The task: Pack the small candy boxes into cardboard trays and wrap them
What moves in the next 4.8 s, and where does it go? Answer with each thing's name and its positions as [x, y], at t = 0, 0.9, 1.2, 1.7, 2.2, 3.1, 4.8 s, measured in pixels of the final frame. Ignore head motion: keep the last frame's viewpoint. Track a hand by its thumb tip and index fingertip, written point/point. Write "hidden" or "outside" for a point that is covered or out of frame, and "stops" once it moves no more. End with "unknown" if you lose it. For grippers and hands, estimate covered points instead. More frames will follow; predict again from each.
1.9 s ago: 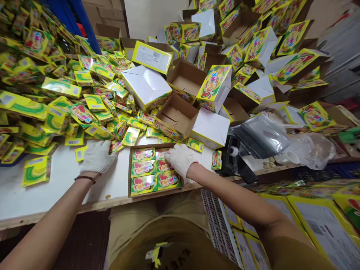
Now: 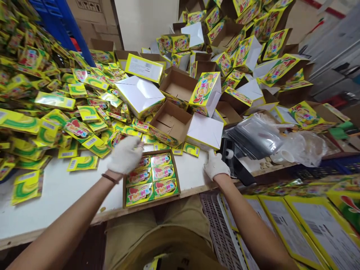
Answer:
small yellow-green candy box: [212, 156] [154, 168] [144, 183] [135, 189] [134, 187] [130, 199] [126, 199]
small yellow-green candy box: [133, 143] [138, 173] [141, 186] [134, 194] [136, 183] [138, 179] [135, 174]
small yellow-green candy box: [83, 163] [83, 163] [83, 163] [83, 163] [83, 163] [83, 163] [87, 157]
right hand: [207, 164]/[209, 153] [163, 174]/[156, 170] [154, 181]/[154, 178] [147, 181]/[146, 178] [145, 189]/[141, 178] [140, 210]/[133, 193] [136, 166]/[135, 168]

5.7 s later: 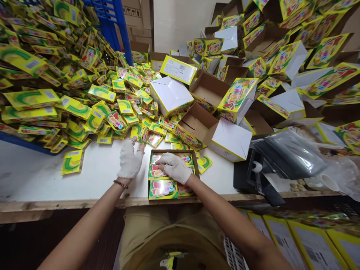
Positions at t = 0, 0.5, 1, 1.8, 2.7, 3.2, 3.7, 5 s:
small yellow-green candy box: [137, 144] [144, 137] [165, 170] [162, 171] stops
small yellow-green candy box: [155, 140] [155, 140] [163, 150] [162, 151] [159, 143] [160, 154] stops
small yellow-green candy box: [105, 138] [105, 138] [105, 138] [105, 138] [106, 141] [107, 159] [107, 159] [110, 153]
small yellow-green candy box: [73, 162] [73, 162] [73, 162] [73, 162] [73, 162] [73, 162] [73, 162] [106, 152]
left hand: [144, 147]/[139, 139] [144, 142]/[139, 140] [163, 174]/[163, 170] [164, 183]/[166, 179] [152, 150]/[148, 148] [156, 156]/[153, 145] [145, 166]/[150, 153] [107, 155]/[113, 158]
right hand: [157, 165]/[158, 167] [156, 167]/[157, 162] [167, 150]/[163, 143] [159, 154]/[161, 154] [161, 143]/[157, 137] [159, 156]/[154, 148] [166, 166]/[172, 151] [194, 176]/[193, 176]

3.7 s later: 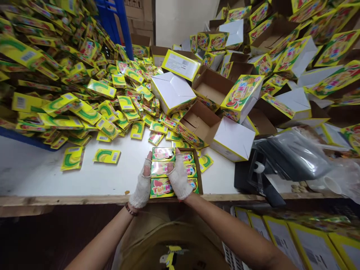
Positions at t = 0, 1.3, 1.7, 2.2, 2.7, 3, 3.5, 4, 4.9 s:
small yellow-green candy box: [107, 156] [110, 150] [167, 160] [168, 159] [188, 162] [186, 163] [187, 163] [188, 164] [188, 169]
small yellow-green candy box: [73, 157] [106, 149] [160, 158] [158, 156] [189, 185] stops
small yellow-green candy box: [205, 163] [205, 163] [205, 163] [205, 163] [205, 163] [205, 163] [205, 163] [202, 162] [197, 152]
left hand: [146, 163]/[151, 151] [107, 152]/[112, 155] [162, 161]/[170, 161] [165, 161]/[170, 161] [181, 156]/[178, 151] [187, 169]/[188, 166] [185, 172]/[190, 167] [193, 188]/[196, 177] [175, 152]/[177, 147]
right hand: [166, 164]/[173, 149] [195, 175]/[194, 175] [183, 183]/[187, 178] [190, 184]/[190, 186] [196, 157]/[194, 153] [189, 162]/[191, 159] [195, 171]/[195, 156] [208, 170]/[199, 161] [196, 158]/[200, 140]

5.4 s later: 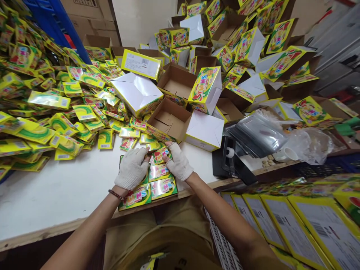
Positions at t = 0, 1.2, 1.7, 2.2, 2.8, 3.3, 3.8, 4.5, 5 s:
small yellow-green candy box: hidden hidden hidden hidden [171, 148] [173, 144] [174, 159] [158, 181] [157, 190]
left hand: [148, 156]/[149, 152] [160, 161]/[171, 154] [164, 160]/[168, 157] [162, 161]/[168, 155] [168, 167]/[170, 161] [159, 164]/[163, 159] [179, 165]/[175, 159] [126, 147]/[126, 146] [132, 137]/[133, 128]
right hand: [165, 156]/[166, 143] [169, 166]/[165, 150] [170, 158]/[166, 155] [167, 153]/[168, 155] [174, 149]/[171, 153] [171, 153]/[169, 147] [184, 167]/[185, 145] [164, 177]/[160, 179] [155, 182]/[157, 184]

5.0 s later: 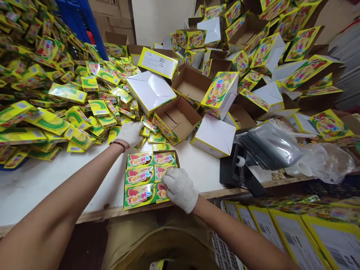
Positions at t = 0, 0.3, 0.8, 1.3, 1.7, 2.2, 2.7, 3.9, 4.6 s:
small yellow-green candy box: [138, 130] [139, 137] [161, 168] [164, 174] [166, 172] stops
small yellow-green candy box: [138, 141] [138, 141] [138, 141] [140, 138] [132, 134] [167, 152] [164, 158] [171, 156] [170, 156]
left hand: [142, 135]/[143, 126] [142, 133]/[133, 131] [164, 162]/[164, 163] [143, 145]/[137, 138] [138, 140]/[133, 136] [156, 159]/[162, 145] [159, 161]/[161, 150] [169, 153]/[169, 153] [176, 149]/[173, 154]
right hand: [162, 184]/[163, 185] [160, 194]/[163, 186] [172, 169]/[171, 151] [165, 164]/[164, 166] [165, 168]/[165, 170] [169, 148]/[168, 144] [170, 152]/[165, 152] [175, 152]/[171, 145] [175, 152]/[171, 153]

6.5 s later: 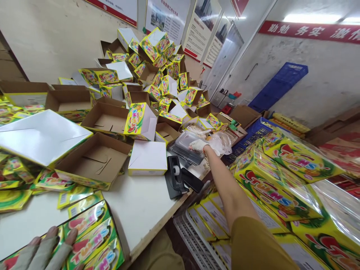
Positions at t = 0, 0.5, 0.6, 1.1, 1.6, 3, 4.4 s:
clear plastic cover sheet: hidden [188, 146] [190, 145] [64, 239] outside outside [65, 267]

